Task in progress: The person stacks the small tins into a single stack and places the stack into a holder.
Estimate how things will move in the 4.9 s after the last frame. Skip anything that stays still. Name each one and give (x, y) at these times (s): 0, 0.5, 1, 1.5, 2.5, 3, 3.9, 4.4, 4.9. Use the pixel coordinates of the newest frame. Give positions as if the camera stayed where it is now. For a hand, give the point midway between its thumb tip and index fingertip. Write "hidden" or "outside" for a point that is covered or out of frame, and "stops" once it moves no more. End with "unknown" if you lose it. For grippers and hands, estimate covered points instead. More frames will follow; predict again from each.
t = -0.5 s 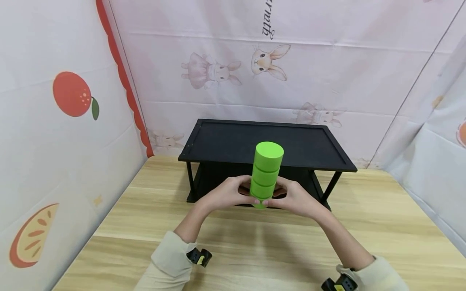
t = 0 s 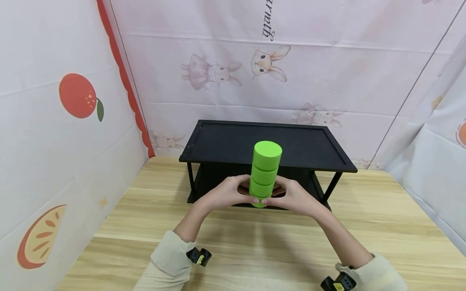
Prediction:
stack of green round tins: (264, 174) (264, 170) (265, 168) (266, 165) (266, 157) (268, 153) (268, 145) (268, 140) (267, 136)
right hand: (259, 193) (260, 190) (259, 187) (260, 186) (261, 178) (262, 174) (261, 165) (261, 162) (260, 158)

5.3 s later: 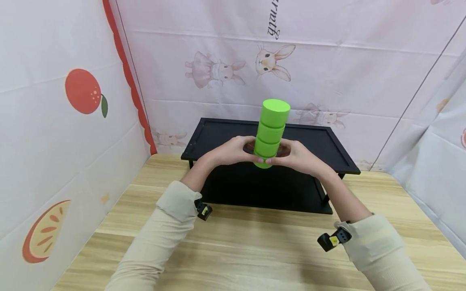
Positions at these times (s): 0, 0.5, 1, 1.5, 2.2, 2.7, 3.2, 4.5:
stack of green round tins: (270, 133) (271, 130) (271, 126) (270, 124) (269, 123) stops
left hand: (261, 152) (262, 148) (262, 144) (262, 143) (262, 141) (262, 139) (262, 137) (263, 136)
right hand: (263, 154) (264, 150) (265, 146) (265, 143) (265, 142) (263, 140) (263, 138) (264, 136)

